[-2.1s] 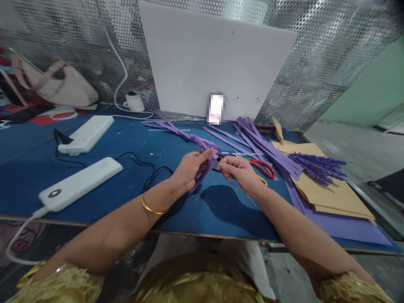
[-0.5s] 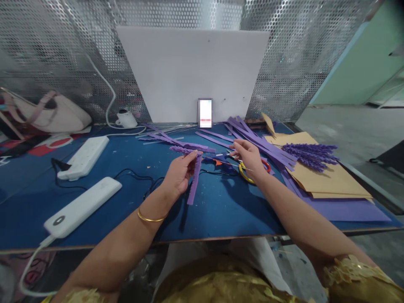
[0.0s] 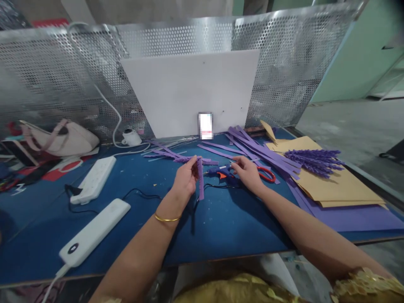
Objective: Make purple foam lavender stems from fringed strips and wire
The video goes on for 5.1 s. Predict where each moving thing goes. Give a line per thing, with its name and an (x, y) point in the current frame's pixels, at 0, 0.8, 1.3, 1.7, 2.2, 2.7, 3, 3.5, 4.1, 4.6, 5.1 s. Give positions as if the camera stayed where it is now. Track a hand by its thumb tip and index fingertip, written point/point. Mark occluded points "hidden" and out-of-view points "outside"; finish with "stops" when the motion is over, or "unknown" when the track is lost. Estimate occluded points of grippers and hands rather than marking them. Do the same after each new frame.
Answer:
purple fringed foam strip wound on wire stem: (199, 161) (200, 167) (200, 168) (200, 168) (197, 166) (201, 166) (200, 166) (199, 172) (203, 178) stops
blue hot glue gun: (225, 173) (225, 172) (230, 167) (243, 154) (249, 151) (250, 153) (250, 154) (228, 183) (223, 188) (221, 192) (219, 194)
left hand: (198, 157)/(198, 158) (200, 161)/(200, 163) (201, 161)/(203, 163) (199, 162)/(202, 163) (196, 162)/(198, 162) (200, 163)/(203, 163) (198, 162)/(200, 163) (206, 168)/(201, 174) (200, 162)/(200, 165) (204, 175)/(202, 176) (203, 177)/(201, 179)
right hand: (231, 164)/(231, 161) (224, 172)/(234, 176) (229, 169)/(234, 174) (240, 152)/(238, 155) (258, 145)/(245, 154) (258, 148)/(247, 158) (257, 148)/(246, 158) (235, 176)/(226, 173) (228, 180)/(222, 180) (226, 183)/(222, 182) (225, 185)/(221, 184)

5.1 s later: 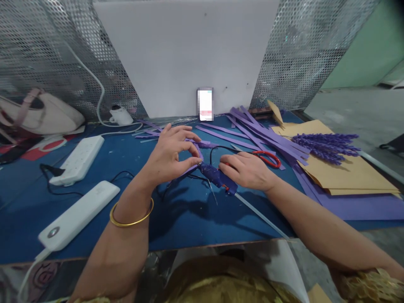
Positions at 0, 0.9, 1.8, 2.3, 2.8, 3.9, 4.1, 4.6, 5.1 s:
blue hot glue gun: (218, 178) (218, 178) (219, 175) (229, 157) (232, 149) (225, 159) (221, 164) (220, 170) (218, 168)
left hand: (200, 159)/(197, 161) (200, 155)/(195, 159) (163, 119)/(163, 125) (165, 119)/(169, 134) (178, 126)/(175, 136) unknown
right hand: (225, 168)/(220, 168) (224, 168)/(220, 168) (226, 165)/(221, 165) (228, 158)/(226, 154) (225, 157)/(231, 153) (225, 162)/(223, 158) (224, 165)/(221, 160) (221, 169)/(218, 162) (222, 168)/(219, 163)

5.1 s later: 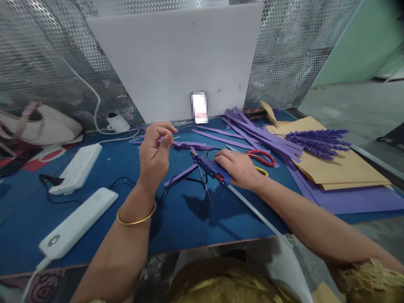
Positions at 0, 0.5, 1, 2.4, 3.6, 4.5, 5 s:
purple fringed foam strip wound on wire stem: (196, 165) (196, 165) (196, 165) (195, 163) (194, 152) (204, 161) (208, 164)
blue hot glue gun: (213, 169) (229, 146) (233, 143) (239, 141) (232, 145) (220, 155) (220, 155)
left hand: (170, 134)/(174, 143) (174, 152)/(174, 152) (177, 143)/(180, 149) (200, 162)/(193, 167) (198, 147)/(198, 146) (211, 156)/(201, 159) (211, 154)/(207, 159)
right hand: (217, 169)/(214, 165) (220, 155)/(220, 157) (226, 149)/(224, 152) (226, 149)/(229, 149) (223, 149)/(223, 151) (214, 161)/(217, 167) (210, 166)/(217, 174)

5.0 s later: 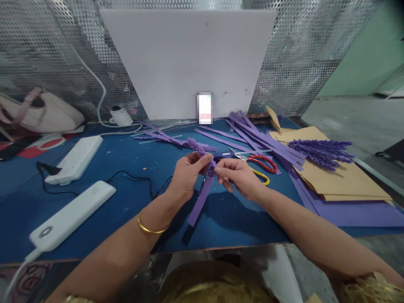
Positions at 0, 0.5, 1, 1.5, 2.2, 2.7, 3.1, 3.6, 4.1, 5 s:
left hand: (215, 156)/(211, 160) (216, 156)/(210, 165) (218, 158)/(212, 165) (215, 155)/(210, 163) (204, 146)/(204, 152) (201, 143)/(201, 149) (194, 139)/(197, 148) (207, 150)/(206, 152) (215, 156)/(212, 163) (214, 158)/(209, 163)

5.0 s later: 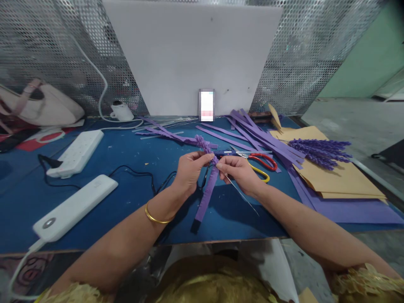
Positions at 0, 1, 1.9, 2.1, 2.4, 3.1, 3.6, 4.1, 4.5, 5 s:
purple fringed foam strip wound on wire stem: (215, 162) (216, 155) (213, 156) (215, 154) (213, 156) (207, 155) (204, 152) (198, 148) (199, 147) (203, 147)
blue hot glue gun: (226, 154) (226, 154) (226, 154) (226, 154) (226, 154) (227, 156) (249, 135) (244, 145) (227, 154) (221, 151)
left hand: (217, 154)/(212, 159) (181, 129)/(197, 144) (208, 141)/(213, 145) (218, 152)/(219, 151) (218, 154)/(216, 156) (210, 147)/(212, 152) (208, 143)/(206, 148) (200, 139)/(203, 147) (200, 136)/(203, 144) (203, 139)/(204, 143)
right hand: (216, 164)/(222, 173) (220, 159)/(221, 162) (219, 161)/(221, 166) (222, 160)/(223, 164) (223, 156)/(224, 162) (226, 159)/(235, 163) (237, 141)/(238, 140) (228, 151)/(232, 154) (221, 156)/(225, 159) (222, 158)/(221, 157)

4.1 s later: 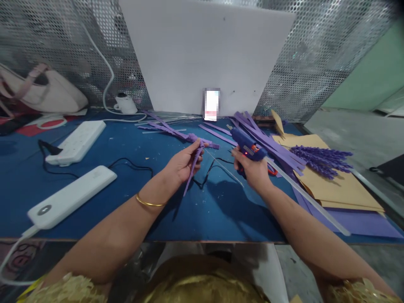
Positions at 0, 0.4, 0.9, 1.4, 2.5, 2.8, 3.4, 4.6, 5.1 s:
purple fringed foam strip wound on wire stem: (201, 146) (202, 145) (206, 145) (216, 156) (202, 145) (206, 146) (207, 147) (203, 146) (203, 146)
blue hot glue gun: (248, 146) (229, 154) (224, 151) (235, 154) (235, 154) (235, 154) (254, 127) (227, 162) (228, 164)
left hand: (204, 137)/(206, 146) (204, 134)/(206, 142) (207, 137)/(208, 142) (221, 150)/(219, 151) (200, 140)/(204, 143) (205, 142)/(208, 144) (207, 142)/(211, 147) (207, 138)/(204, 142) (207, 138)/(205, 142)
right hand: (231, 151)/(234, 155) (223, 156)/(227, 159) (225, 158)/(223, 157) (215, 166)/(222, 171) (270, 190)/(274, 191) (245, 158)/(252, 166) (242, 138)/(242, 137) (221, 172)/(230, 174) (220, 172)/(232, 174)

